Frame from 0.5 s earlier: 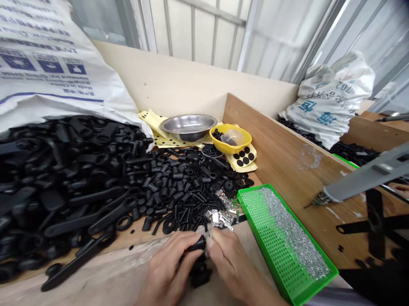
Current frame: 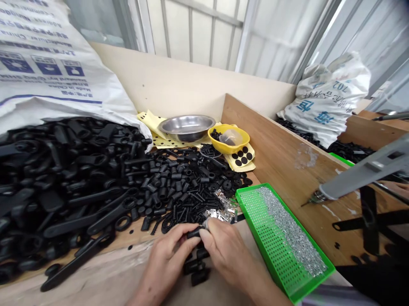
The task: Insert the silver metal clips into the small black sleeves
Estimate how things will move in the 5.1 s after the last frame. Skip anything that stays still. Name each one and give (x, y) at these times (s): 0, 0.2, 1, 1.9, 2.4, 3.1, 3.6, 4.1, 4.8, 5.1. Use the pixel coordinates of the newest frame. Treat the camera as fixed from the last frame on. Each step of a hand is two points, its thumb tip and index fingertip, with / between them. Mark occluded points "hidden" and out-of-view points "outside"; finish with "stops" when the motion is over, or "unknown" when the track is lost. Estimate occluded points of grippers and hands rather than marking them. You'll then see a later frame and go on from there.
small black sleeve: hidden hidden hidden hidden (182, 222) (186, 244) (190, 252) (186, 247) (184, 249) (191, 255)
left hand: (195, 236)/(199, 230) (200, 231)/(203, 227) (197, 226)/(201, 213) (161, 195)/(170, 189) (182, 230)/(186, 211) (187, 250)/(194, 239) (187, 259)/(198, 245) (188, 251)/(195, 243) (187, 250)/(194, 244) (192, 254)/(198, 250)
right hand: (208, 229)/(209, 242) (221, 215)/(223, 226) (210, 213)/(206, 217) (203, 213)/(202, 222) (199, 221)/(192, 235) (203, 243)/(202, 250) (205, 245)/(200, 263) (199, 241)/(199, 258) (197, 246)/(195, 256) (202, 255)/(203, 266)

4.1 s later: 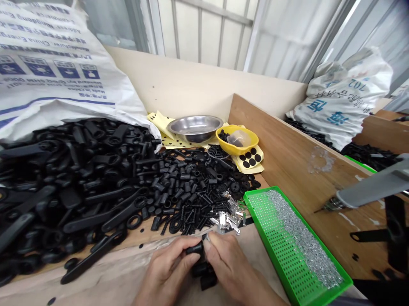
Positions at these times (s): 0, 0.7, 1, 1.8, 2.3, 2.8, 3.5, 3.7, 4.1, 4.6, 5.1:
small black sleeve: (195, 249) (194, 251) (201, 258) (206, 275) (205, 267) (209, 275) (210, 270) (209, 267) (210, 256) (203, 252) (205, 252)
left hand: (197, 253)/(204, 246) (197, 253)/(203, 247) (202, 257)/(207, 254) (203, 283)/(214, 267) (205, 271)/(213, 266) (210, 281)/(219, 271) (210, 278)/(219, 267) (207, 276)/(215, 262) (205, 266)/(214, 251) (201, 260)/(210, 249) (204, 256)/(212, 249)
right hand: (208, 244)/(208, 261) (207, 249)/(204, 259) (212, 259)/(212, 269) (217, 265)/(218, 285) (217, 266)/(215, 280) (220, 273)/(219, 286) (221, 265)/(215, 284) (221, 259)/(212, 276) (222, 249)/(214, 262) (214, 247)/(213, 263) (215, 250)/(213, 265)

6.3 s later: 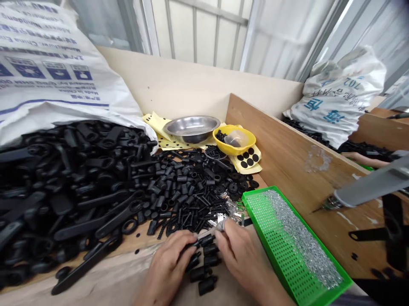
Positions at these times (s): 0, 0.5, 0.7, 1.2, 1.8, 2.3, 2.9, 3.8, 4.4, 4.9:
small black sleeve: hidden hidden hidden hidden hidden hidden hidden (196, 235) (198, 244) (200, 242)
left hand: (190, 243)/(195, 241) (173, 231)/(174, 235) (172, 230)/(172, 239) (182, 197)/(180, 205) (187, 216)/(191, 211) (203, 202)/(202, 211) (208, 184)/(216, 182) (193, 231)/(198, 230) (194, 241)/(201, 241) (199, 244)/(205, 240)
right hand: (222, 232)/(224, 244) (195, 225)/(194, 228) (190, 223)/(186, 221) (205, 212)/(201, 215) (210, 212)/(209, 217) (212, 212)/(211, 217) (227, 200)/(220, 205) (207, 230)/(206, 239) (209, 241)/(208, 254) (211, 237)/(212, 252)

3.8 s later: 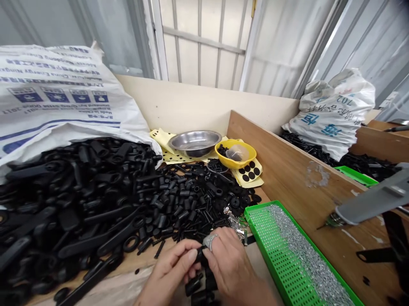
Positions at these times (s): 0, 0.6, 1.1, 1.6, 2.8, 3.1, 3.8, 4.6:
small black sleeve: (199, 254) (200, 264) (202, 262) (199, 264) hidden hidden hidden hidden
left hand: (195, 249)/(200, 248) (196, 260)/(203, 261) (201, 264)/(207, 259) (197, 271)/(203, 261) (200, 232)/(205, 235) (198, 227)/(203, 229) (165, 221)/(173, 214) (202, 255)/(202, 252)
right hand: (210, 248)/(208, 258) (212, 260)/(210, 275) (214, 256)/(214, 273) (211, 259)/(214, 277) (207, 238)/(204, 242) (205, 239)/(203, 245) (207, 242)/(207, 254) (215, 255)/(213, 266)

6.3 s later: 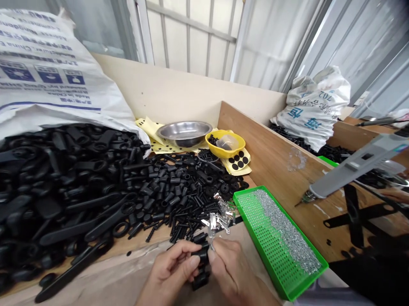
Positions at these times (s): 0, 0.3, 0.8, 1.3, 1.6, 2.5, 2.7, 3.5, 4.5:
small black sleeve: (201, 254) (199, 251) (201, 251) (198, 250) (195, 253) (202, 259) (199, 260) (199, 264) (197, 256)
left hand: (201, 256)/(202, 255) (198, 255)/(200, 254) (193, 269)/(200, 252) (199, 257)/(203, 251) (198, 260)/(204, 247) (200, 270)/(204, 257) (200, 265)/(207, 254) (201, 268)/(210, 262) (197, 265)/(205, 251)
right hand: (213, 250)/(210, 269) (214, 248)/(209, 256) (214, 251)/(208, 238) (210, 245)/(209, 259) (208, 254)/(205, 261) (212, 255)/(208, 272) (210, 260)/(206, 273) (209, 261)/(210, 279) (211, 252)/(207, 270)

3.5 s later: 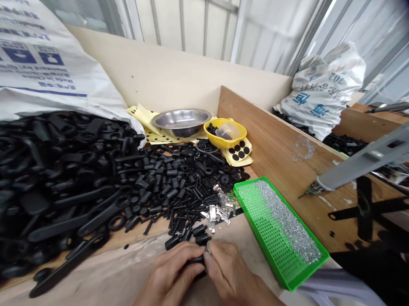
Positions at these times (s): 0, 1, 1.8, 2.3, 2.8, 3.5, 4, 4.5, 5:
small black sleeve: (197, 259) (195, 251) (194, 249) (197, 244) hidden hidden hidden hidden hidden
left hand: (199, 263)/(208, 257) (195, 260)/(203, 247) (195, 255)/(202, 245) (196, 248)/(201, 239) (182, 234)/(184, 225) (178, 223)/(183, 222) (138, 223)/(140, 216) (189, 240)/(198, 232) (193, 243)/(199, 233)
right hand: (208, 255)/(209, 273) (210, 248)/(206, 265) (210, 249)/(211, 259) (212, 238)/(214, 250) (198, 214)/(197, 216) (187, 222)/(189, 226) (196, 218)/(199, 231) (202, 228)/(205, 236) (205, 239)/(205, 247)

